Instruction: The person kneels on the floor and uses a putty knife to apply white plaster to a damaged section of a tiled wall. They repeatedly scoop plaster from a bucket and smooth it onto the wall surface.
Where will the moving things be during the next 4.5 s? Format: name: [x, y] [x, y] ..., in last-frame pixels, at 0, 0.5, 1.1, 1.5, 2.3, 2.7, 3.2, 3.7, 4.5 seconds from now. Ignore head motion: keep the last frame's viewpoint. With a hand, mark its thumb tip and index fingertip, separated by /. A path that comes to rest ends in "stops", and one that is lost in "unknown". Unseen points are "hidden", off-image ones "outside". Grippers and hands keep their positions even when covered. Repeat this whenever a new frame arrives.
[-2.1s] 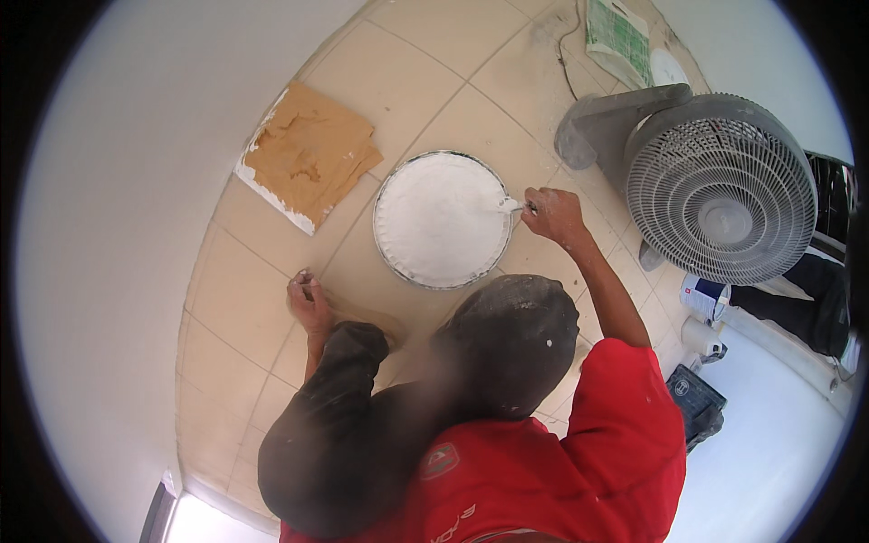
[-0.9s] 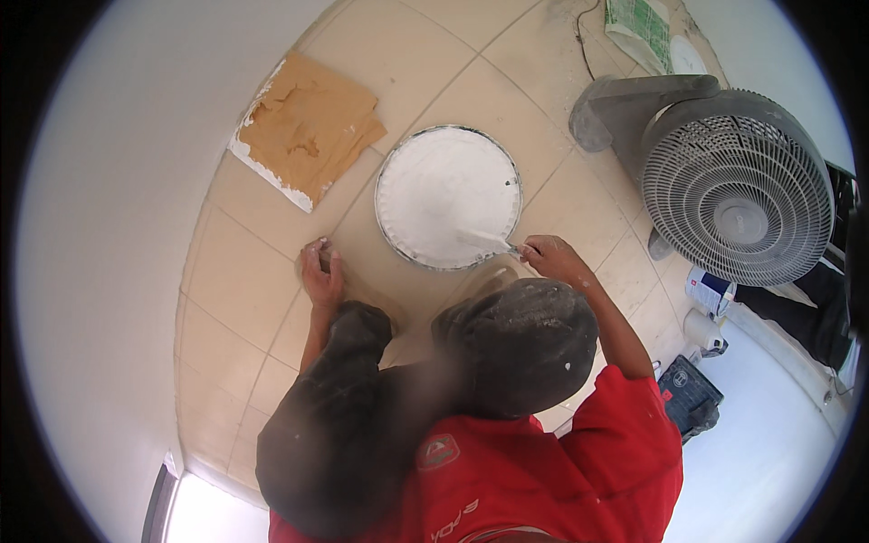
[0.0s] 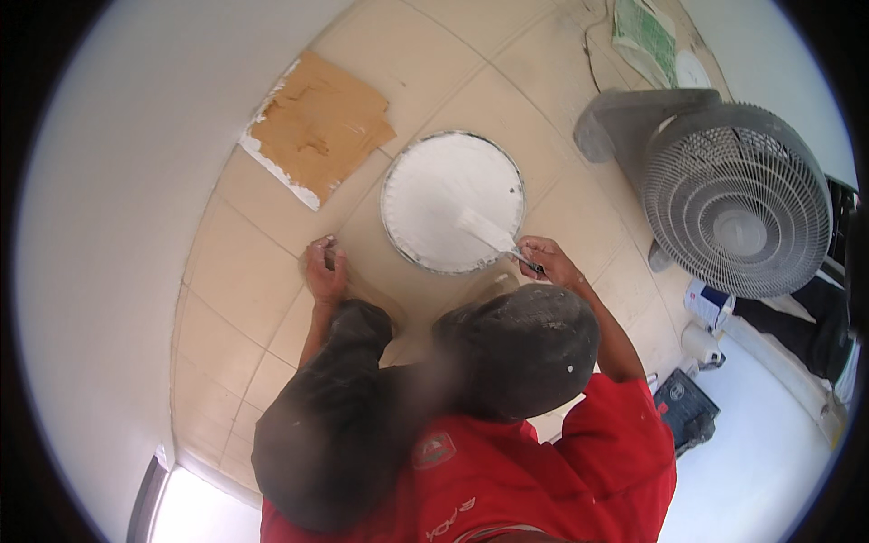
paint brush coated in white: [497, 238] [351, 107] [340, 83] [332, 90] [320, 85] [294, 109] [288, 108] [310, 92] [278, 124]
left hand: [341, 251]/[333, 240] [345, 251]/[333, 241] [346, 251]/[335, 239] [311, 181]/[292, 158] [307, 164]/[291, 144] stops
right hand: [526, 247]/[521, 262] [386, 130]/[387, 134] [363, 104]/[371, 106] [356, 103]/[365, 108] [335, 102]/[345, 103] [310, 122]/[320, 115] [307, 122]/[316, 118] [326, 109]/[337, 109] [295, 142]/[302, 134]

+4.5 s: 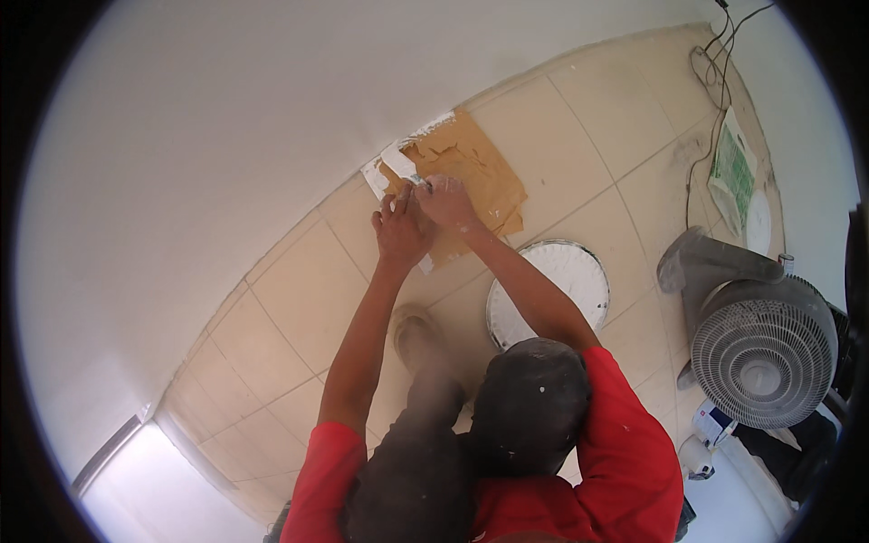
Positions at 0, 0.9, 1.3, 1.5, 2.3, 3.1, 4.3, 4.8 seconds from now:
paint brush coated in white: [405, 167] [427, 151] [394, 175] [430, 152] [470, 129] [484, 122] [409, 161] [398, 165]
right hand: [417, 194]/[425, 187] [437, 179]/[444, 181] [406, 193]/[412, 190] [441, 183]/[445, 178] [471, 155]/[479, 163] [494, 149]/[498, 164] [421, 187]/[429, 186] [411, 194]/[419, 194]

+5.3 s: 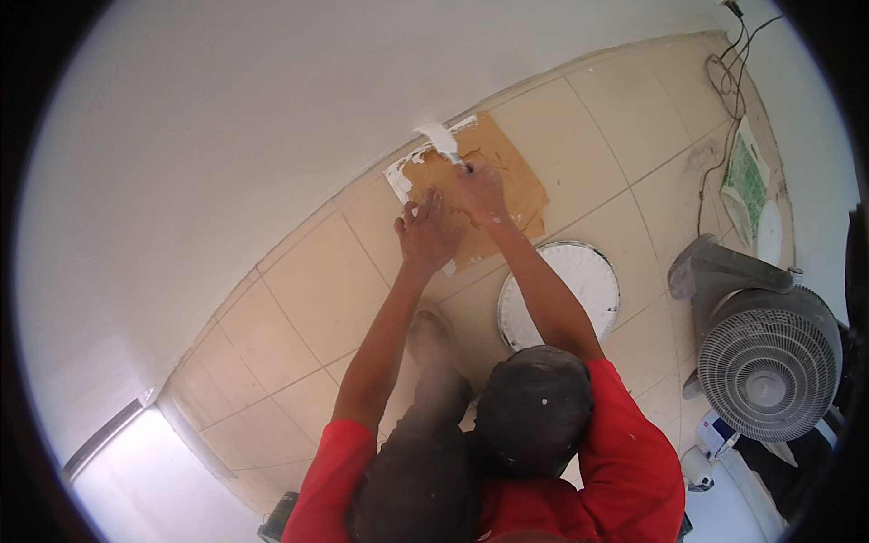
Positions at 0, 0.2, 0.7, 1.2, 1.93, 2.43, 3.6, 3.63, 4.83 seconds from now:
paint brush coated in white: [445, 144] [510, 128] [553, 136] [574, 134] [608, 112] [686, 179] [657, 269] [661, 265] [631, 130]
paint-stained brown cardboard sheet: [467, 189] [468, 187] [468, 186] [475, 181] [510, 152] [519, 162] stops
bucket of white plaster: [558, 299] [558, 299] [558, 299] [558, 299] [558, 299] [558, 299] [573, 279] [579, 278] [584, 261]
left hand: [456, 232]/[435, 197] [459, 230]/[436, 194] [455, 229]/[433, 194] [463, 222]/[443, 187] [500, 192]/[482, 155] [498, 196]/[486, 161] [508, 255]/[502, 261] [510, 252]/[505, 258] [536, 256]/[525, 251]
right hand: [457, 166]/[460, 177] [517, 161]/[523, 173] [532, 177]/[548, 177] [548, 170]/[559, 172] [585, 142]/[593, 143] [650, 204]/[656, 210] [632, 284]/[637, 292] [634, 279]/[639, 287] [629, 169]/[622, 178]

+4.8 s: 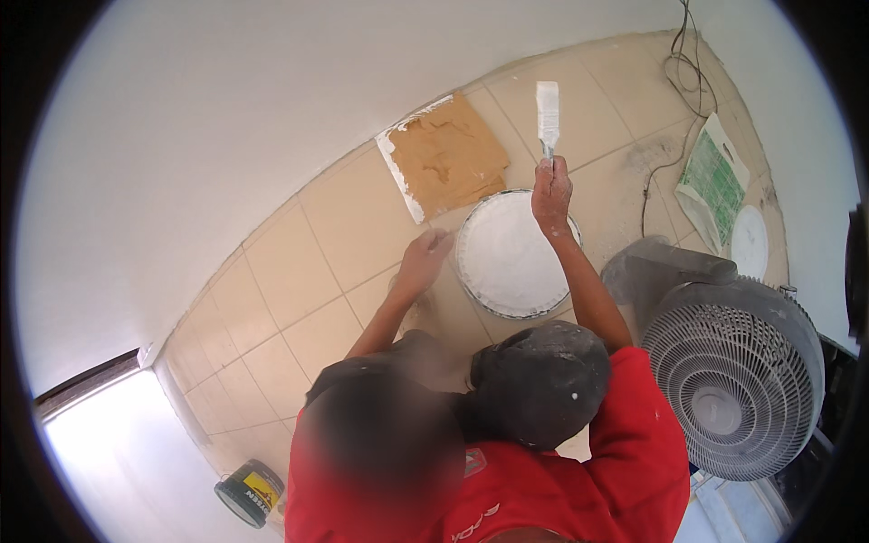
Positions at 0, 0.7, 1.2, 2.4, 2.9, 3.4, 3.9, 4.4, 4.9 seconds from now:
paint brush coated in white: [549, 125] [527, 126] [540, 124] [541, 125] [557, 121] [552, 222] [557, 248] [549, 197] [443, 134]
left hand: [446, 236]/[445, 235] [407, 217]/[399, 212] [427, 198]/[417, 181] [430, 182]/[418, 161] stops
right hand: [545, 161]/[543, 171] [513, 158]/[525, 160] [519, 156]/[533, 159] [522, 158]/[531, 160] [545, 153]/[553, 160] [575, 231]/[567, 218] [579, 258]/[584, 257] [559, 228]/[556, 227] [456, 160]/[459, 161]

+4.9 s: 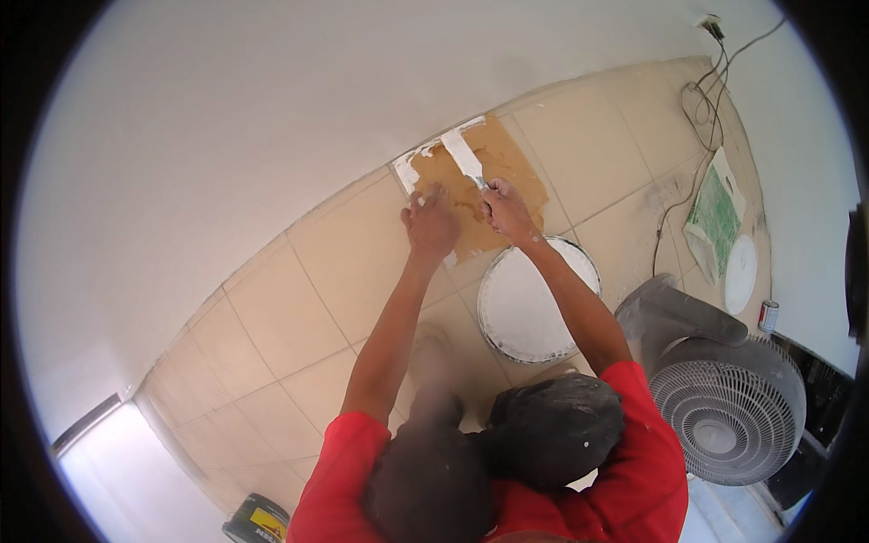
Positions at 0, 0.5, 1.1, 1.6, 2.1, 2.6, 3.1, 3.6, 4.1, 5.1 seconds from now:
paint brush coated in white: [468, 160] [472, 172] [450, 163] [457, 148] [473, 141] [478, 144] [473, 150] [432, 158] [478, 146] [463, 147]
right hand: [483, 192]/[484, 193] [488, 202]/[485, 209] [465, 187]/[465, 197] [470, 173]/[470, 181] [479, 167]/[483, 174] [483, 171]/[481, 181] [481, 178]/[481, 190] [445, 185]/[450, 184] [482, 172]/[480, 183] [466, 178]/[469, 175]

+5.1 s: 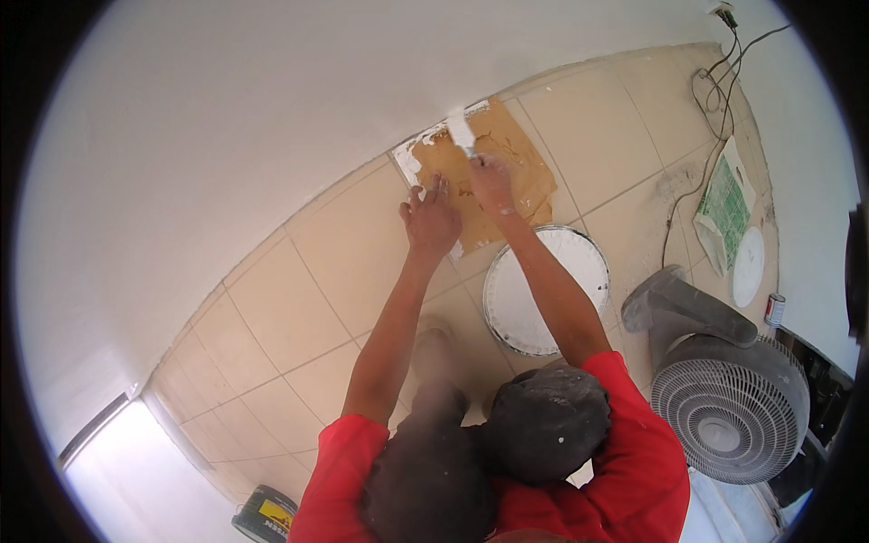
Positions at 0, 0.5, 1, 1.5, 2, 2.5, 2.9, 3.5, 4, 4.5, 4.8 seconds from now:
paint brush coated in white: [463, 136] [451, 141] [390, 171] [411, 161] [492, 121] [482, 131] [535, 133] [569, 137] [579, 135] [588, 130] [579, 128]
paint-stained brown cardboard sheet: [474, 172] [473, 174] [473, 174] [473, 174] [473, 174] [473, 174] [472, 174] [470, 176] [484, 172] [491, 164] [493, 164]
left hand: [450, 212]/[440, 181] [424, 279]/[419, 247] [420, 307]/[413, 276] [419, 304]/[411, 272] [415, 306]/[407, 276] [431, 282]/[423, 249] [479, 161]/[471, 135] [426, 238]/[411, 215] [457, 214]/[449, 189] [467, 191]/[456, 166] [467, 187]/[455, 162]
right hand: [466, 168]/[470, 164] [458, 171]/[464, 176] [411, 190]/[414, 197] [426, 183]/[428, 188] [491, 145]/[490, 156] [491, 161]/[491, 167] [546, 166]/[545, 178] [546, 173]/[559, 175] [557, 171]/[568, 173] [566, 161]/[576, 164] [562, 158]/[572, 165]

